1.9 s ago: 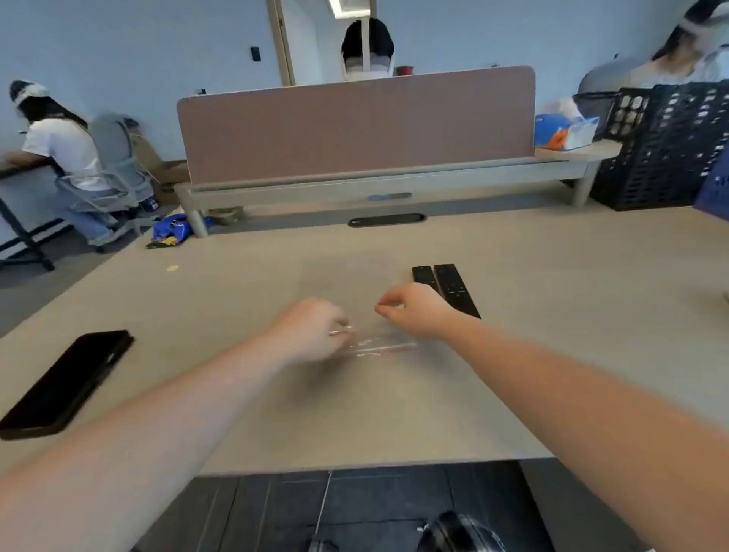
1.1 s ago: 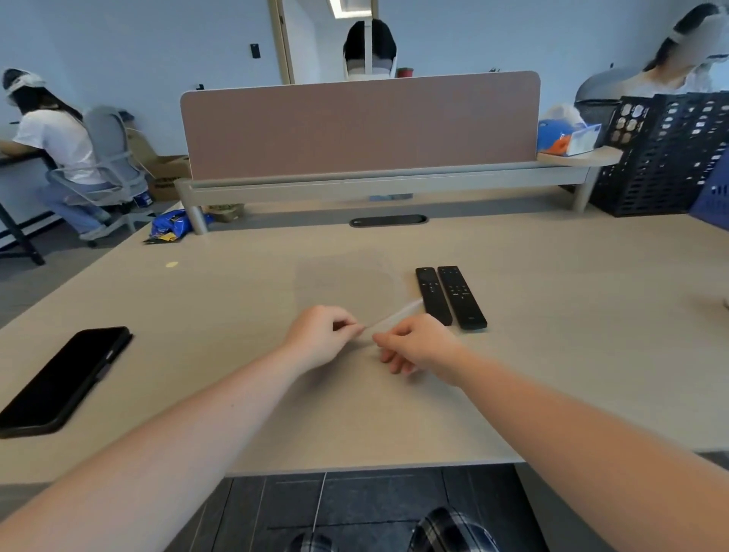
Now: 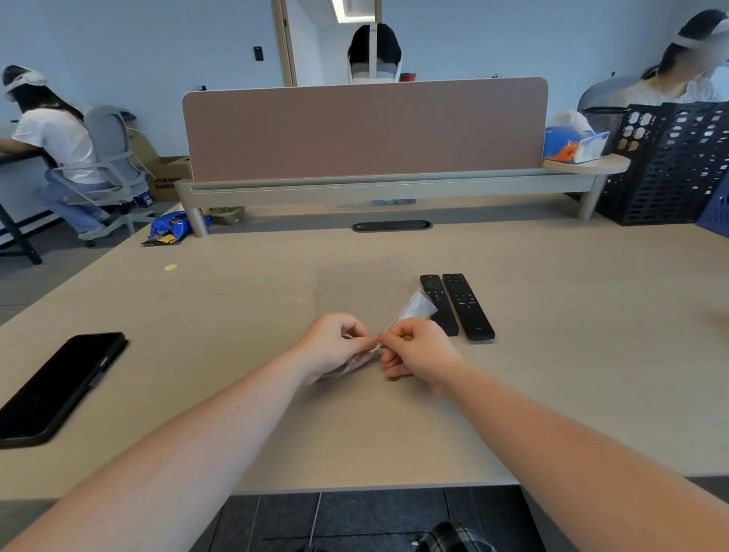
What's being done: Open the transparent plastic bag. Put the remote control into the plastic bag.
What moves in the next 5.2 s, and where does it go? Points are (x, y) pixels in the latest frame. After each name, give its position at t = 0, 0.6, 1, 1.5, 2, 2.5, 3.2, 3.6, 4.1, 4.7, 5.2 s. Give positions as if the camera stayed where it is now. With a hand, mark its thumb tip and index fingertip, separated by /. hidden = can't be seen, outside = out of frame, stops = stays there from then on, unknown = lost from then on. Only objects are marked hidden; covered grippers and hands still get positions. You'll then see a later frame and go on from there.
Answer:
transparent plastic zip bag: (369, 307) (364, 308) (351, 304) (363, 317) (361, 321) (356, 313) (361, 300) (351, 297) (351, 299) (351, 307) (359, 308)
shorter black remote control: (440, 305) (440, 305) (440, 305) (437, 299) (427, 307) (406, 283) (376, 339) (353, 332) (340, 291) stops
left hand: (378, 341)/(370, 346) (346, 314)/(351, 319) (303, 273)/(306, 278) (343, 311)/(349, 309) (349, 318)/(350, 321) (339, 318)/(344, 326) (361, 311)/(364, 313) (351, 312)/(354, 319) (352, 316)/(354, 324) (353, 321)/(358, 321) (355, 315)/(354, 322)
right hand: (381, 335)/(382, 347) (391, 341)/(389, 350) (401, 349)/(405, 356) (433, 320)/(443, 322) (443, 328)/(444, 333) (427, 303)/(428, 307) (369, 339)/(378, 339) (356, 344)/(354, 339) (364, 330)/(359, 330) (397, 310)/(399, 324) (469, 315)/(471, 308)

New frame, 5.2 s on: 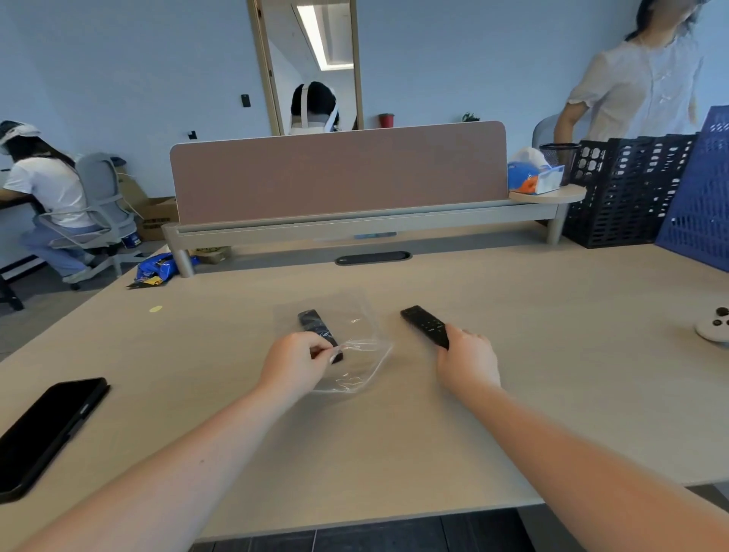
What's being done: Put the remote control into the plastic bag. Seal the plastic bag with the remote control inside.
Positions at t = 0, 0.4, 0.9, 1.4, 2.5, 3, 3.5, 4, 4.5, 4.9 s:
transparent plastic zip bag: (339, 340) (343, 349) (341, 335) (331, 338) (319, 335) (320, 334) (319, 342) (323, 340) stops
longer black remote control: (433, 328) (394, 332) (375, 364) (348, 349) (329, 330) stops
left hand: (336, 347)/(335, 354) (327, 332)/(327, 341) (340, 336)/(339, 343) (328, 336)/(330, 341) (319, 366)/(319, 371) (326, 370)/(323, 372) (280, 405)/(300, 386) (307, 392)/(302, 390) (349, 366)/(338, 380) (351, 369)/(339, 385)
right hand: (446, 342)/(448, 334) (416, 335)/(408, 318) (385, 367)/(390, 372) (367, 378)/(365, 367) (341, 360)/(339, 360) (354, 364)/(327, 335) (394, 363)/(360, 341) (389, 370)/(383, 370) (371, 382)/(379, 382) (371, 386)/(376, 386)

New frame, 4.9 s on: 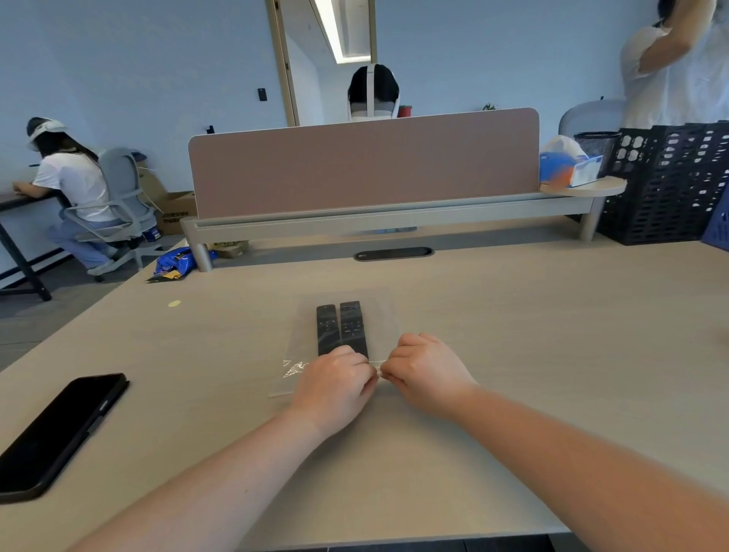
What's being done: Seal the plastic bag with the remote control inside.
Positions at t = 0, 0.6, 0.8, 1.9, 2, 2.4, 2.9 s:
left hand: (375, 373)/(361, 389) (370, 377)/(358, 394) (357, 378)/(346, 394) (352, 381)/(341, 399) (344, 385)/(333, 402) (306, 402)/(295, 418) (272, 414)/(256, 430)
right hand: (394, 391)/(400, 391) (406, 398)/(402, 396) (408, 397)/(401, 394) (401, 400)/(394, 398) (400, 407)/(392, 405) (411, 430)/(397, 418) (371, 384)/(387, 386)

